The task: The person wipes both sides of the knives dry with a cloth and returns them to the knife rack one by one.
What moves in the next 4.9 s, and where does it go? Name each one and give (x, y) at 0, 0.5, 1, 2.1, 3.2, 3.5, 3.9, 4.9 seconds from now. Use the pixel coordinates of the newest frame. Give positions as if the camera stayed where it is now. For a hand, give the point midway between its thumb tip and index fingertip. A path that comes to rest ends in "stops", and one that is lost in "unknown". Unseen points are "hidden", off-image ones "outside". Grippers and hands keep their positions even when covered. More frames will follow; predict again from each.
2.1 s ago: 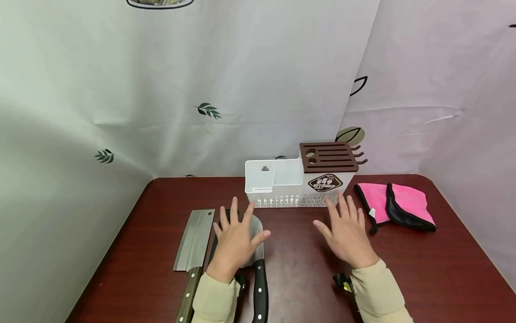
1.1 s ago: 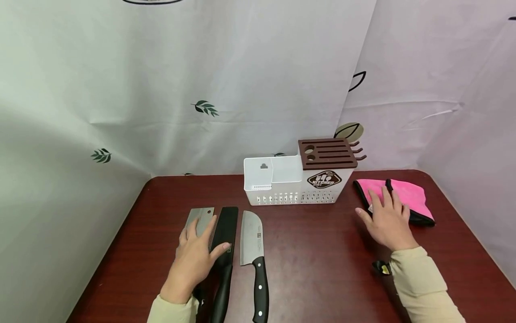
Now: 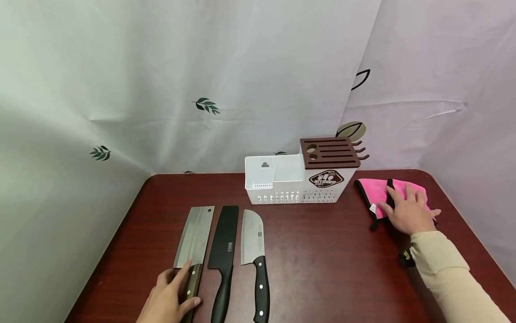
steel cleaver with wooden handle: (193, 249) (193, 249) (194, 250) (192, 244) (195, 239) (198, 232) (212, 223) (256, 226)
pink cloth with black trim: (390, 196) (390, 196) (388, 194) (389, 194) (398, 195) (394, 196) (385, 200) (360, 208)
left hand: (191, 285) (193, 294) (192, 293) (182, 287) (183, 275) (184, 270) (197, 265) (230, 266)
right hand: (384, 196) (379, 196) (381, 198) (391, 199) (408, 201) (403, 203) (392, 208) (362, 219)

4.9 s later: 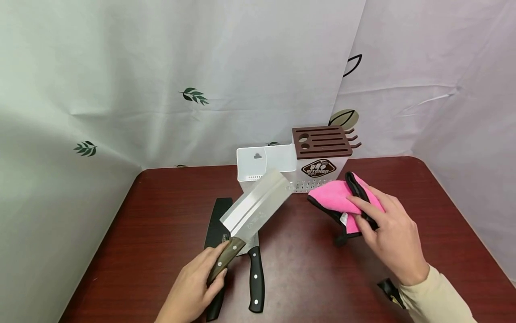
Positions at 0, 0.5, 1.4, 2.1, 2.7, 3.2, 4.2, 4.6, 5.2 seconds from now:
steel cleaver with wooden handle: (248, 219) (267, 224) (264, 254) (323, 201) (272, 249) (285, 236) (286, 223) (279, 220) (274, 207)
pink cloth with black trim: (344, 202) (325, 205) (292, 219) (279, 224) (289, 214) (305, 204) (321, 201) (314, 205) (298, 215)
left hand: (223, 259) (238, 261) (252, 268) (256, 267) (261, 261) (261, 256) (255, 253) (251, 250) (250, 249)
right hand: (354, 209) (336, 213) (296, 231) (276, 241) (287, 229) (305, 217) (324, 212) (318, 218) (300, 231)

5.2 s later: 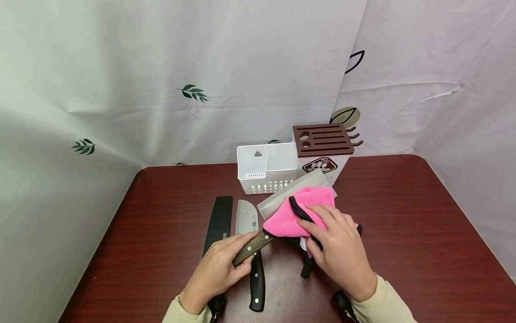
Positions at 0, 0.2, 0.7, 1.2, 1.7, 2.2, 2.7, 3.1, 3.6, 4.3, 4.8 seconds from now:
steel cleaver with wooden handle: (275, 205) (273, 206) (268, 209) (268, 242) (280, 231) (285, 222) (281, 218) (277, 216) (273, 211) (279, 215) (278, 215)
pink cloth with black trim: (299, 214) (295, 215) (289, 215) (284, 209) (296, 201) (313, 195) (319, 198) (316, 202) (304, 210) (303, 227) (304, 232)
right hand: (301, 230) (297, 232) (289, 230) (286, 221) (296, 210) (314, 205) (322, 209) (319, 214) (308, 225) (312, 241) (315, 246)

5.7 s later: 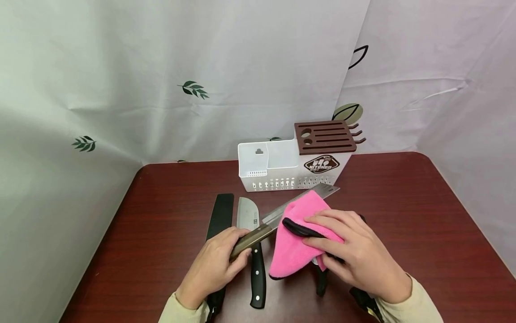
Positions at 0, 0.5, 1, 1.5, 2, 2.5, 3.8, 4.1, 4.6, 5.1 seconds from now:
steel cleaver with wooden handle: (277, 218) (258, 228) (246, 235) (248, 234) (255, 231) (280, 224) (283, 217) (282, 213) (278, 213) (275, 211)
pink cloth with black trim: (300, 232) (283, 231) (276, 226) (278, 221) (291, 205) (314, 190) (332, 184) (330, 185) (318, 193) (301, 207)
right hand: (310, 249) (288, 250) (277, 244) (278, 233) (293, 216) (316, 199) (336, 191) (332, 193) (319, 203) (305, 217)

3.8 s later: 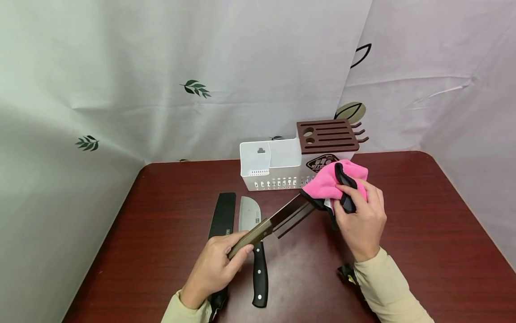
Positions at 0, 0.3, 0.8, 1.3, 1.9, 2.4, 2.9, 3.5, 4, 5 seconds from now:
steel cleaver with wooden handle: (285, 216) (284, 212) (280, 212) (277, 211) (276, 207) (275, 208) (264, 225) (280, 225) (285, 220) (279, 211)
pink cloth with black trim: (335, 184) (332, 185) (320, 193) (303, 206) (292, 215) (290, 216) (294, 212) (311, 197) (325, 187) (319, 191)
right hand: (338, 191) (334, 193) (321, 203) (307, 217) (295, 227) (290, 226) (296, 219) (315, 203) (329, 194) (320, 199)

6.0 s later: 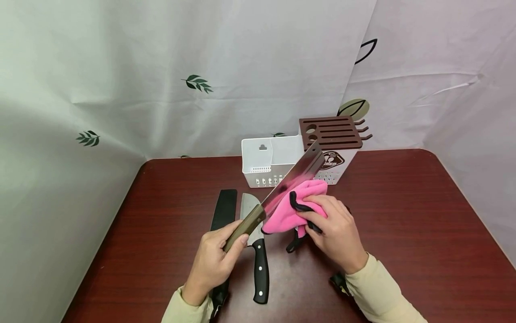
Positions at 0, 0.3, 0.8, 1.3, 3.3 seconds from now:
pink cloth with black trim: (296, 207) (293, 215) (305, 220) (318, 215) hidden
left hand: (243, 232) (243, 231) (240, 232) (231, 221) unknown
right hand: (297, 217) (298, 228) (313, 229) (327, 222) unknown

